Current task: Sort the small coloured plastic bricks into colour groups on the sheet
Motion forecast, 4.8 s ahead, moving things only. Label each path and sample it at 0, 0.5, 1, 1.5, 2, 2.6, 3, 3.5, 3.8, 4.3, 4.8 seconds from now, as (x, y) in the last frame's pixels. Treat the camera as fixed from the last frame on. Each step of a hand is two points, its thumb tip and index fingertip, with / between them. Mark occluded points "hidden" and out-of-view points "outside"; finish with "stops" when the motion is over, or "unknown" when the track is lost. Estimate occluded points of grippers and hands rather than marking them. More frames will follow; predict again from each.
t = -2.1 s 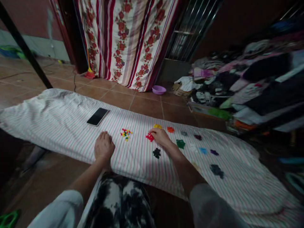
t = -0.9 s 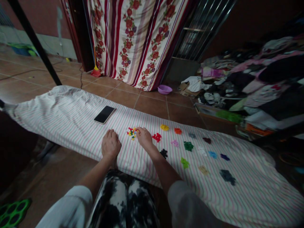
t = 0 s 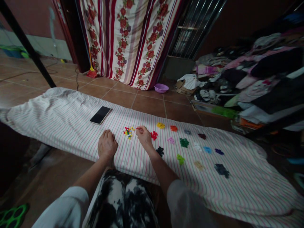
small red plastic brick: (137, 129) (154, 129) hidden hidden hidden hidden hidden hidden hidden hidden hidden
small red plastic brick: hidden hidden hidden hidden (123, 133) (131, 130) (151, 131) (153, 133) hidden hidden hidden
right hand: (137, 130)/(137, 130) (155, 130)/(153, 130) (155, 131)/(151, 132) (126, 136)/(123, 132) (123, 134)/(122, 133) (132, 131)/(130, 129) (153, 132)/(149, 130) (157, 134)/(152, 132) (156, 135)/(152, 134) (154, 135)/(151, 135) (138, 141)/(133, 137)

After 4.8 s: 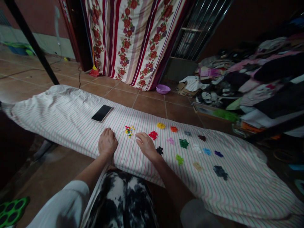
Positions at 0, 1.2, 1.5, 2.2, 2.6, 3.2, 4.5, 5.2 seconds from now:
right hand: (138, 140)/(134, 136) (133, 131)/(127, 125) (135, 133)/(130, 127) (133, 133)/(127, 129) (131, 133)/(127, 128) (133, 133)/(129, 133) (128, 135)/(125, 132) (146, 133)/(143, 130)

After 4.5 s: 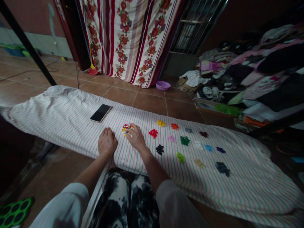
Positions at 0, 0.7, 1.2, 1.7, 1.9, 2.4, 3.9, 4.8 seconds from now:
small green plastic brick: hidden (145, 130) (188, 139) (191, 141) hidden hidden hidden hidden
left hand: (113, 134)/(113, 132) (113, 134)/(113, 133) (114, 135)/(113, 132) (114, 136)/(112, 133) (114, 136)/(112, 134) (118, 133)/(117, 133) (222, 153)/(222, 152) (230, 158)/(229, 157)
right hand: (128, 134)/(124, 131) (146, 131)/(143, 129) (191, 142)/(186, 139) (194, 144)/(187, 140) (199, 148)/(192, 143) (256, 165)/(249, 157) (240, 168)/(230, 156) (239, 167)/(230, 156)

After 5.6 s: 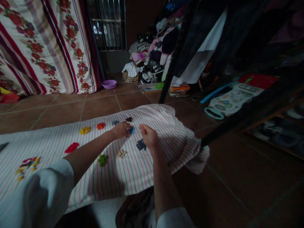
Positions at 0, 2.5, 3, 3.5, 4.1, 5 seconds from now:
left hand: (128, 133)/(131, 129) (135, 129)/(135, 129) (122, 125)/(125, 124) (122, 135)/(122, 136) stops
right hand: (142, 129)/(137, 126) (141, 132)/(135, 125) (139, 129)/(134, 124) (130, 132)/(125, 130) (128, 135)/(122, 133) (129, 134)/(123, 131)

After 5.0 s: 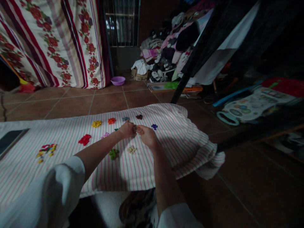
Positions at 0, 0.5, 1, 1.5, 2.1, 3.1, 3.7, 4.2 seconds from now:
left hand: (134, 132)/(133, 133) (134, 132)/(133, 133) (129, 128)/(128, 126) (68, 176)/(78, 173) outside (36, 166)/(49, 159) (37, 168)/(47, 160) (39, 164)/(49, 157)

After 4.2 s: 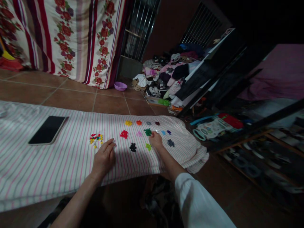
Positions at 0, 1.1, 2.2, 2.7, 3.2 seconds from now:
left hand: (112, 149)/(116, 145) (107, 146)/(111, 142) (110, 145)/(112, 142) (104, 144)/(107, 140) (90, 142)/(94, 137)
right hand: (151, 137)/(150, 133) (150, 136)/(149, 130) (145, 132)/(142, 132) (152, 130)/(148, 128) unknown

